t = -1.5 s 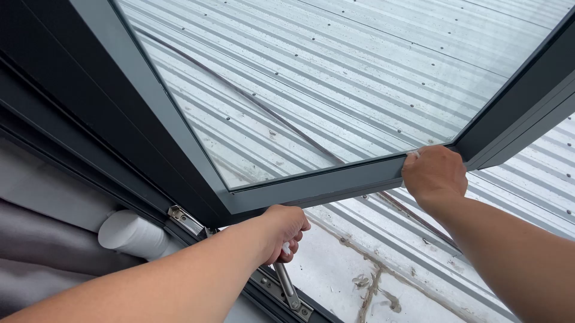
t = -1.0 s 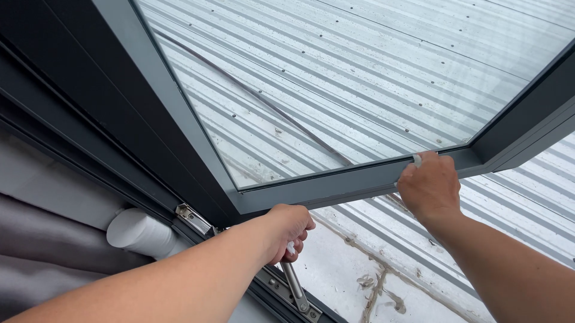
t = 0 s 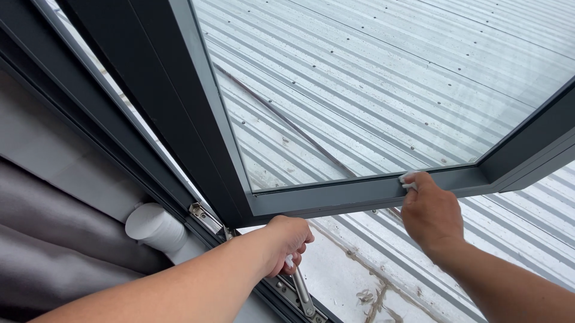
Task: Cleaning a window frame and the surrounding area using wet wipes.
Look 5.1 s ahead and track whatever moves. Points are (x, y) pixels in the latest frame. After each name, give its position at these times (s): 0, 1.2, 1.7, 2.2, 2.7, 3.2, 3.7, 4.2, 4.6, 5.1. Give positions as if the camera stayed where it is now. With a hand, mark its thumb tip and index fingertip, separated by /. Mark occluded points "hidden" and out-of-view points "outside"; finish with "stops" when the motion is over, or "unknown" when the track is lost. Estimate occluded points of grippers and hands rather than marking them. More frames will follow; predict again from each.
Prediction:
small white wet wipe: (408, 181) (354, 186) (282, 196) (278, 199) (290, 197) (256, 205) (260, 209) (306, 233) (296, 239) (253, 204)
crumpled wad of wet wipes: (289, 261) (250, 258) (246, 267) (233, 269) (231, 281) (233, 274) (243, 269) (272, 277) (256, 282) (233, 280)
left hand: (308, 238)/(303, 238) (268, 235)/(261, 235) (264, 244)/(257, 244) (252, 246)/(243, 245) (250, 256)/(238, 254) (230, 244)/(243, 248) (240, 241)/(251, 244) (307, 230)/(302, 247) (293, 236)/(285, 251) (244, 241)/(250, 249)
right hand: (413, 188)/(407, 182) (363, 193)/(360, 190) (294, 205)/(288, 201) (291, 207)/(287, 202) (305, 188)/(292, 194) (263, 201)/(262, 197) (269, 200)/(265, 198) (319, 225)/(314, 227) (289, 252)/(289, 232) (257, 201)/(257, 203)

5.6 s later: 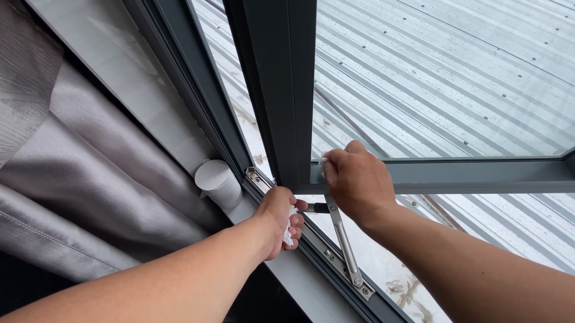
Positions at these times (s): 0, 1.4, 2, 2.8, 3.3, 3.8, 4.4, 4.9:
small white wet wipe: (323, 167) (335, 206) (342, 192) (332, 162) (321, 182) (321, 177) (388, 220) (398, 190)
crumpled wad of wet wipes: (289, 231) (312, 231) (312, 225) (312, 217) (311, 222) (312, 223) (322, 223) (327, 216)
left hand: (293, 203)/(303, 207) (314, 194)/(326, 212) (343, 194)/(360, 201) (299, 197)/(303, 200) (303, 204)/(307, 203) (304, 204)/(308, 204) (312, 203)/(315, 204) (319, 198)/(322, 200)
right hand: (326, 160)/(327, 161) (364, 223)/(359, 204) (334, 214)/(337, 199) (328, 166)/(333, 160) (337, 185)/(325, 186) (325, 185)/(330, 183) (391, 216)/(380, 225) (419, 198)/(407, 193)

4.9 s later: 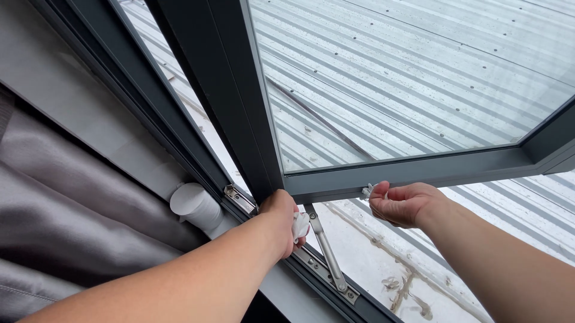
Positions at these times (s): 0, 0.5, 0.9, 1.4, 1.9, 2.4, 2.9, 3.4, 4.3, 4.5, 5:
small white wet wipe: (368, 191) (350, 215) (349, 212) (473, 157) (416, 164) (397, 175) (361, 182) (369, 187) (383, 196) (427, 198) (426, 162)
crumpled wad of wet wipes: (301, 225) (335, 236) (327, 220) (315, 235) (319, 223) (332, 226) (334, 221) (340, 222) (317, 222) (308, 226) (284, 231)
left hand: (291, 208)/(294, 209) (342, 203)/(345, 216) (348, 197)/(350, 202) (330, 203)/(323, 217) (323, 192)/(325, 204) (334, 198)/(339, 209) (337, 193)/(342, 204) (342, 195)/(347, 207) (319, 200)/(323, 206) (312, 205)/(313, 208) (287, 215)/(285, 217)
right hand: (388, 196)/(377, 192) (355, 202)/(347, 211) (355, 197)/(339, 213) (476, 157)/(484, 157) (415, 164)/(420, 167) (404, 177)/(405, 176) (362, 185)/(364, 186) (461, 171)/(455, 177) (386, 194)/(386, 197) (468, 187)/(452, 184) (421, 164)/(421, 177)

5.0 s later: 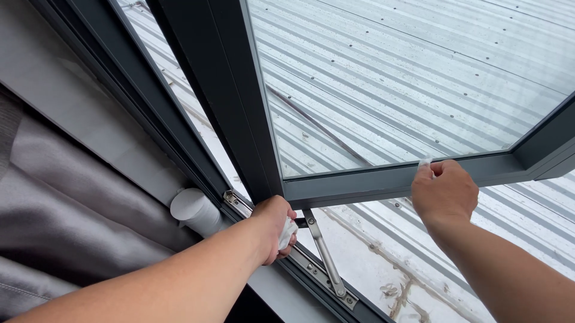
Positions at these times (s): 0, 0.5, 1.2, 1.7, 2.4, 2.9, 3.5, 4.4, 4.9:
small white wet wipe: (425, 165) (306, 184) (293, 183) (310, 159) (284, 52) outside (273, 27) outside (272, 28)
crumpled wad of wet wipes: (287, 232) (270, 235) (263, 243) (260, 245) (253, 244) (255, 222) (206, 130) (171, 59) outside
left hand: (291, 216)/(288, 219) (274, 216)/(272, 222) (266, 223)/(265, 227) (263, 226)/(259, 229) (256, 223)/(253, 228) (257, 201)/(254, 204) (222, 93)/(214, 100) (202, 19)/(183, 39) outside
right hand: (421, 168)/(421, 180) (315, 182)/(318, 187) (297, 182)/(297, 188) (307, 173)/(303, 187) (279, 63)/(272, 82) outside/(248, 5) (269, 32)/(260, 58) outside (272, 34)/(265, 61)

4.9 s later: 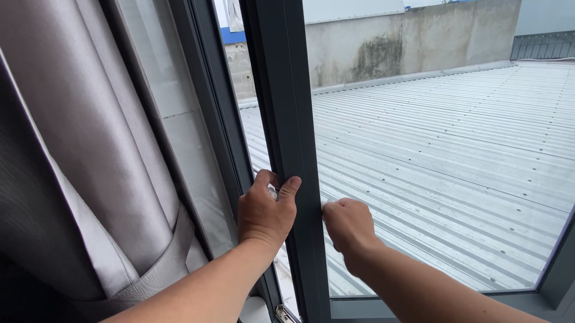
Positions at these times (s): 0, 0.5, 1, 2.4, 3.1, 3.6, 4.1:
small white wet wipe: (325, 203) (328, 220) (328, 205) (330, 285) (327, 224) (377, 103) (372, 125)
crumpled wad of wet wipes: (272, 191) (273, 194) (280, 226) (290, 273) (291, 269) (360, 261) (380, 225)
left hand: (300, 177)/(282, 186) (299, 177)/(282, 184) (304, 211)/(287, 218) (309, 266)/(292, 263) (310, 268)/(294, 268) (376, 225)/(375, 251) (383, 208)/(388, 220)
right hand: (325, 206)/(322, 217) (325, 227)/(329, 238) (325, 208)/(323, 218) (333, 277)/(332, 285) (333, 240)/(333, 244) (373, 107)/(374, 104) (377, 127)/(377, 127)

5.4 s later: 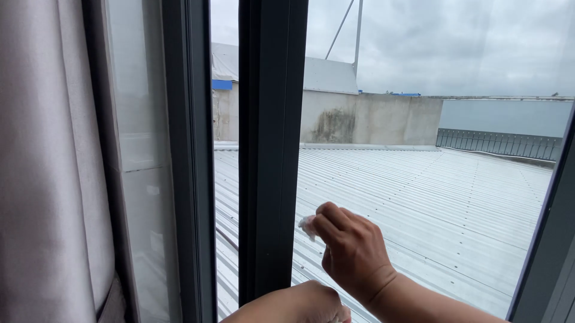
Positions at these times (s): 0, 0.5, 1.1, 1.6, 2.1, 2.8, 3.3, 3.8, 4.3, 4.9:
small white wet wipe: (308, 226) (377, 126) (441, 135) (496, 152) (511, 233) outside (548, 235) (537, 282) (536, 255) outside
crumpled wad of wet wipes: hidden (334, 322) (392, 315) (446, 311) outside outside outside outside outside outside
left hand: (328, 312)/(331, 312) (354, 293)/(360, 298) (425, 294)/(418, 307) (459, 313)/(459, 309) outside outside outside (524, 300)/(524, 313) (516, 317)/(510, 321) (536, 315)/(533, 322)
right hand: (328, 226)/(310, 228) (385, 119)/(386, 125) (451, 142)/(452, 140) (505, 157)/(511, 160) (503, 237)/(511, 248) outside (553, 248)/(560, 245) (548, 286)/(550, 283) (542, 265)/(551, 263) outside

